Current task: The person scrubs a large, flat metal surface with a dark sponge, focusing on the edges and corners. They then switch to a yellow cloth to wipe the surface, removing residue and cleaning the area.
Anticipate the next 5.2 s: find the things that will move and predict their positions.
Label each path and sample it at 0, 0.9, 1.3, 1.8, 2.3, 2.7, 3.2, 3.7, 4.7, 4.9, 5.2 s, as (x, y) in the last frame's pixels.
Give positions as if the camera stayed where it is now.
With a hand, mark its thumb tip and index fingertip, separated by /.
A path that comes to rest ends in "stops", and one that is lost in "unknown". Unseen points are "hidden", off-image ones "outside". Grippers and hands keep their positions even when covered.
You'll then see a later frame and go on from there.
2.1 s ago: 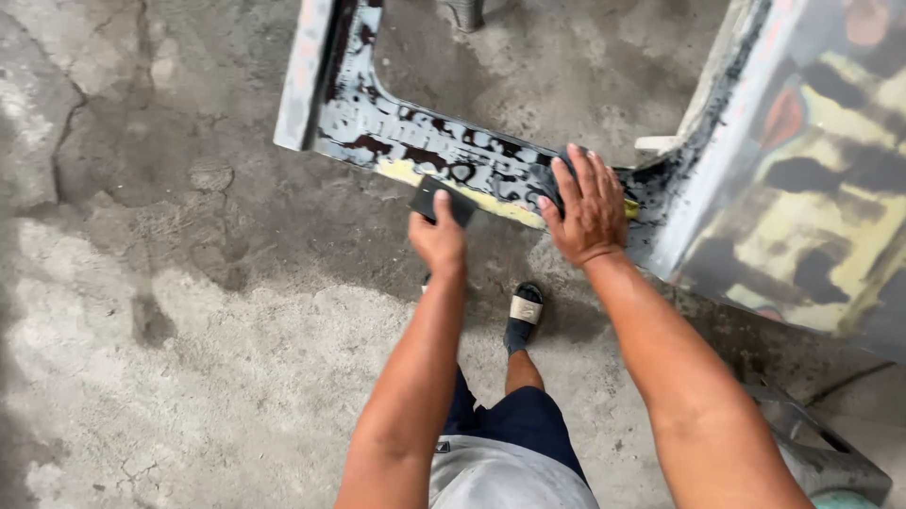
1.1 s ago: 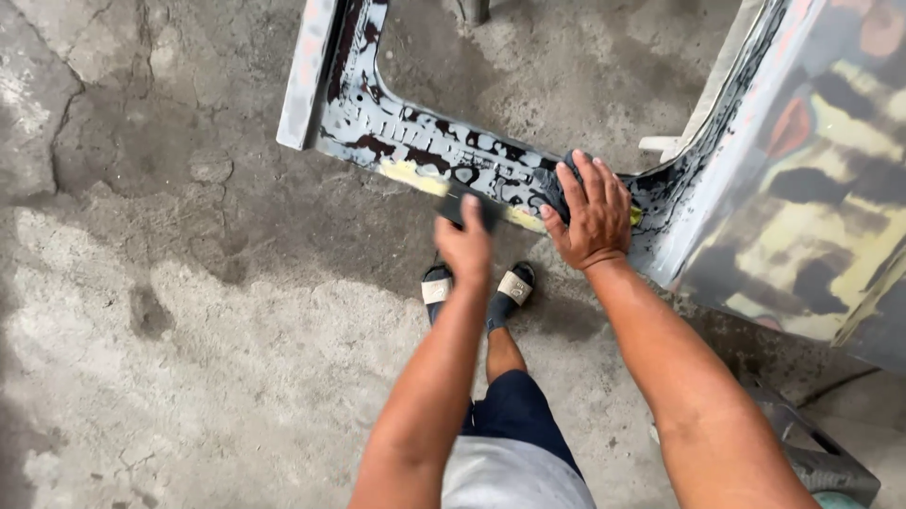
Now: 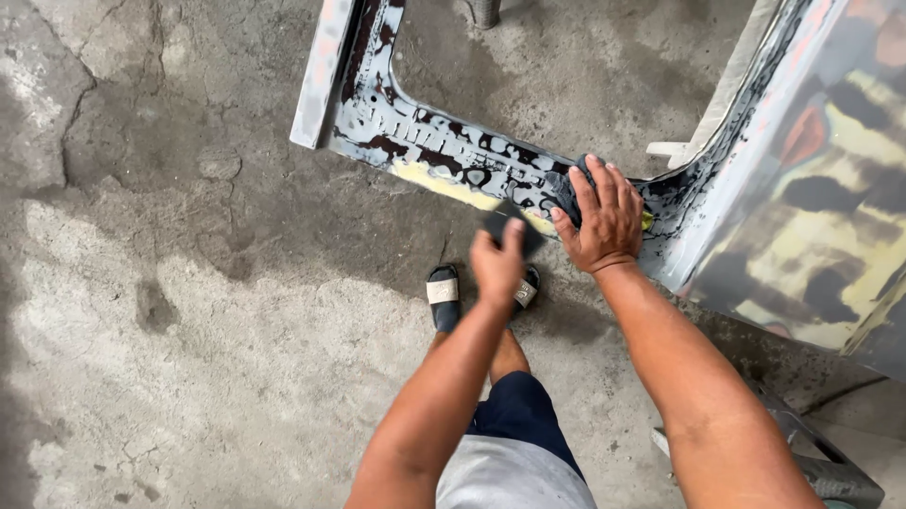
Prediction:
dark rectangular sanding pad: (512, 228) (448, 195) (422, 182) (446, 194) (520, 214) (499, 204) (522, 217) (525, 204) (538, 214) (442, 189) (516, 218)
left hand: (499, 215)/(495, 218) (447, 185)/(448, 194) (418, 171)/(427, 181) (448, 184)/(453, 195) (509, 202)/(512, 215) (503, 196)/(505, 213) (527, 211)/(479, 204) (520, 252)/(550, 222) (562, 263)/(561, 215) (495, 212)/(459, 172) (536, 269)/(533, 217)
right hand: (554, 209)/(572, 169) (553, 209)/(572, 168) (552, 207)/(569, 168) (553, 209)/(570, 169) (556, 207)/(575, 167) (559, 206)/(576, 166) (562, 207)/(580, 165) (561, 206)/(579, 166) (569, 208)/(578, 174) (576, 211)/(580, 181) (580, 210)/(584, 181)

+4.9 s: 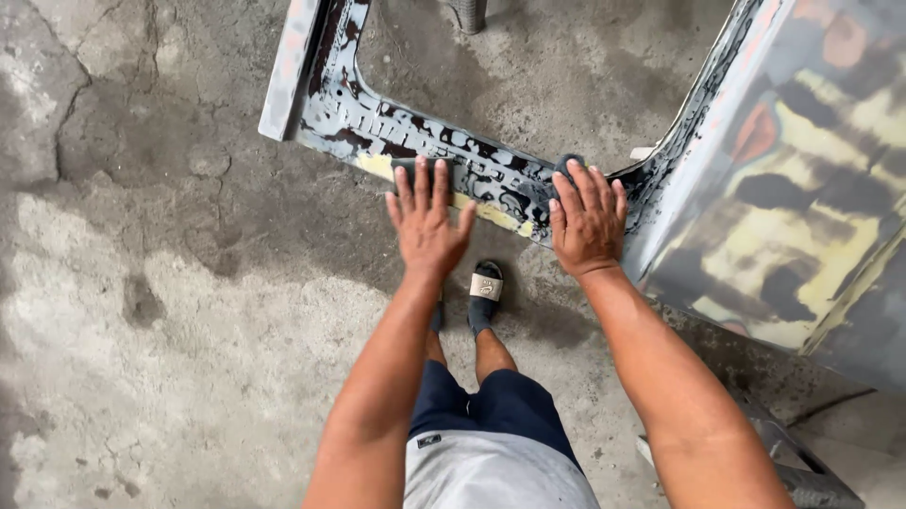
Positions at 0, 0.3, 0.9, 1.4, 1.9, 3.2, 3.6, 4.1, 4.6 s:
dark rectangular sanding pad: (422, 175) (494, 208) (478, 193) (444, 180) (438, 177) (474, 186) (449, 173) (496, 199) (489, 201)
grey and yellow cloth: (580, 192) (580, 195) (580, 193) (574, 192) (578, 195) (562, 178) stops
left hand: (473, 201)/(440, 159) (511, 260)/(512, 209) (510, 235)/(499, 187) (487, 211)/(463, 168) (478, 213)/(457, 165) (490, 235)/(483, 177) (487, 226)/(469, 166) (502, 249)/(499, 192) (496, 254)/(498, 199)
right hand: (552, 203)/(557, 173) (556, 202)/(562, 174) (555, 204)/(564, 174) (553, 206)/(561, 176) (556, 207)/(563, 177) (541, 177)/(560, 152) stops

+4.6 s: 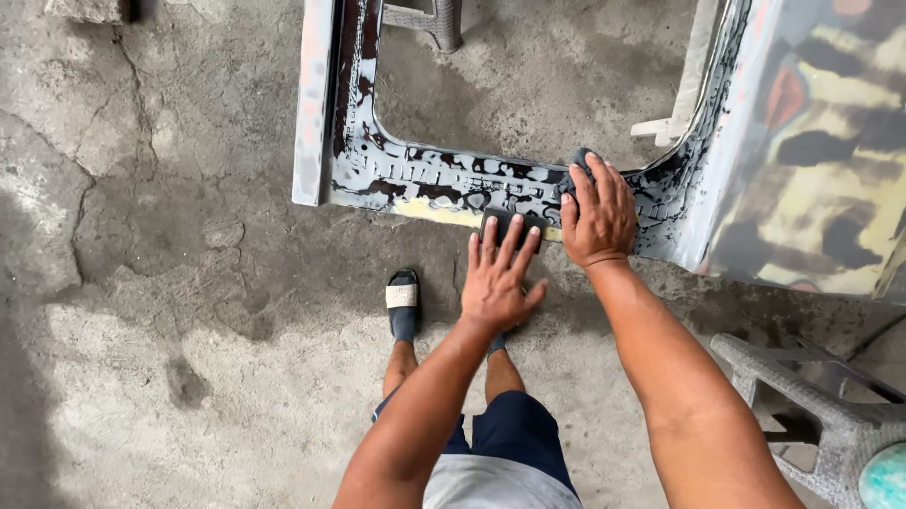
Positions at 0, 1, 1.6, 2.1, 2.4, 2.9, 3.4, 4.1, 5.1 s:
dark rectangular sanding pad: (514, 226) (467, 191) (469, 170) (468, 168) (450, 169) (466, 193) (494, 225) (476, 213) (517, 221)
grey and yellow cloth: (587, 184) (588, 181) (588, 180) (590, 180) (587, 182) (586, 180) (591, 184) (599, 183) (669, 201)
left hand: (534, 275)/(523, 222) (495, 223)/(468, 175) (468, 201)/(477, 166) (473, 198)/(487, 162) (472, 196)/(465, 156) (462, 221)/(441, 180) (509, 264)/(505, 211) (505, 267)/(494, 210) (563, 275)/(536, 211)
right hand: (567, 194)/(575, 162) (566, 193)/(573, 161) (567, 194)/(574, 163) (567, 194)/(575, 162) (566, 194)/(574, 162) (566, 195)/(573, 164) (568, 195)/(576, 165) (582, 208)/(584, 180) (637, 216)/(659, 183)

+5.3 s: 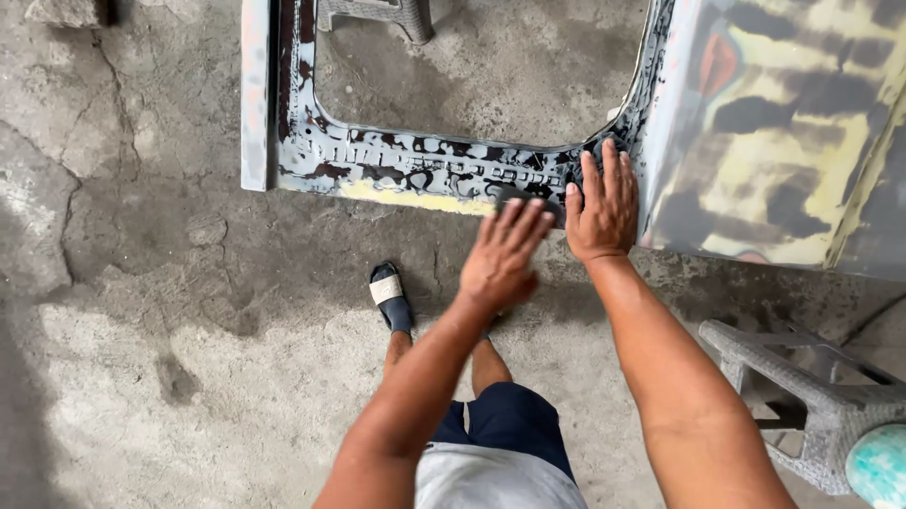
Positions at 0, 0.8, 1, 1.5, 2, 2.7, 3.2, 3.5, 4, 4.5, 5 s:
dark rectangular sanding pad: (527, 211) (509, 206) (483, 199) (441, 189) (396, 192) (338, 180) (461, 199) (447, 191) (478, 186) (502, 219) (515, 230)
grey and yellow cloth: (600, 167) (598, 168) (601, 170) (600, 167) (597, 167) (388, 155) (540, 155) (598, 150) (605, 145) stops
left hand: (528, 273)/(536, 211) (519, 269)/(527, 210) (481, 251)/(493, 199) (466, 238)/(461, 181) (443, 248)/(435, 191) (377, 237)/(346, 175) (436, 250)/(473, 204) (467, 249)/(464, 187) (490, 220)/(449, 168) (493, 232)/(501, 208) (514, 229)/(513, 252)
right hand: (572, 189)/(585, 154) (574, 187)/(586, 155) (575, 186)/(587, 154) (573, 187)/(586, 154) (573, 184)/(586, 154) (376, 193)/(362, 174) (538, 176)/(545, 149) (599, 177)/(605, 156) (589, 164)/(607, 141) stops

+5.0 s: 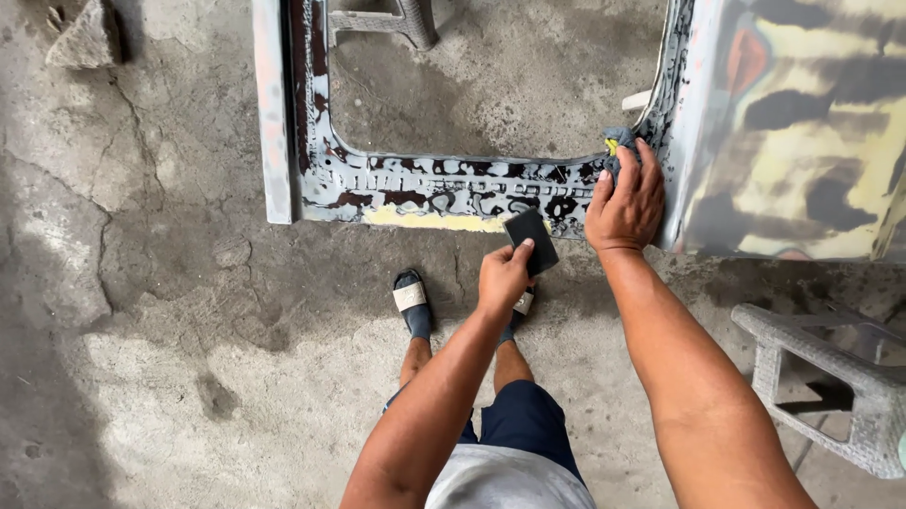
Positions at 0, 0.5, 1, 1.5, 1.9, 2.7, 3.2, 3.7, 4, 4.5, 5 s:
dark rectangular sanding pad: (531, 242) (472, 228) (457, 232) (466, 232) (510, 214) hidden hidden (458, 355) stops
grey and yellow cloth: (620, 151) (621, 152) (631, 157) (627, 157) (591, 174) (462, 274) (429, 281) (427, 262) (409, 270) (409, 244) (447, 272)
left hand: (530, 242)/(531, 264) (467, 232)/(479, 251) (450, 234)/(463, 253) (465, 234)/(479, 256) (512, 208)/(497, 226) (471, 287)/(439, 212) (431, 263)/(444, 251) (388, 265)/(386, 272) (397, 273)/(392, 286) (280, 227)/(295, 226) (412, 272)/(376, 212)
right hand: (607, 174)/(624, 148) (607, 172)/(625, 148) (612, 174)/(630, 149) (610, 177)/(627, 151) (593, 205)/(591, 178) (474, 250)/(451, 242) (473, 270)/(436, 267) (546, 223)/(521, 208) (452, 272)/(460, 224) (589, 212)/(568, 214) (468, 257)/(418, 239)

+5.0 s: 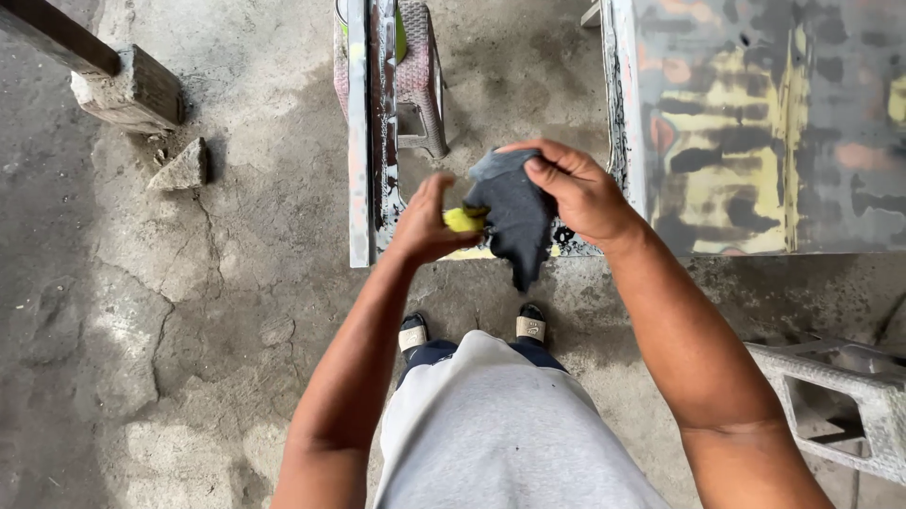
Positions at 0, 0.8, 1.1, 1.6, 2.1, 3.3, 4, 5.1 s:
dark rectangular sanding pad: (520, 241) (520, 241) (520, 241) (520, 241) (520, 241) (515, 236) (598, 235) (577, 235)
grey and yellow cloth: (505, 209) (531, 190) (512, 189) (491, 188) (488, 188) (457, 223) (556, 229) (472, 215)
left hand: (472, 236)/(448, 198) (482, 209)/(463, 211) (489, 206)/(480, 208) (489, 190)/(490, 159) (469, 202)/(429, 141) (461, 212)/(448, 197) (574, 243)/(578, 215) (475, 229)/(467, 204)
right hand: (533, 160)/(508, 154) (576, 133)/(564, 120) (552, 131)/(546, 121) (529, 200)/(503, 189) (545, 192)/(552, 183) (497, 254)/(519, 224) (593, 255)/(593, 230) (577, 249)/(559, 241)

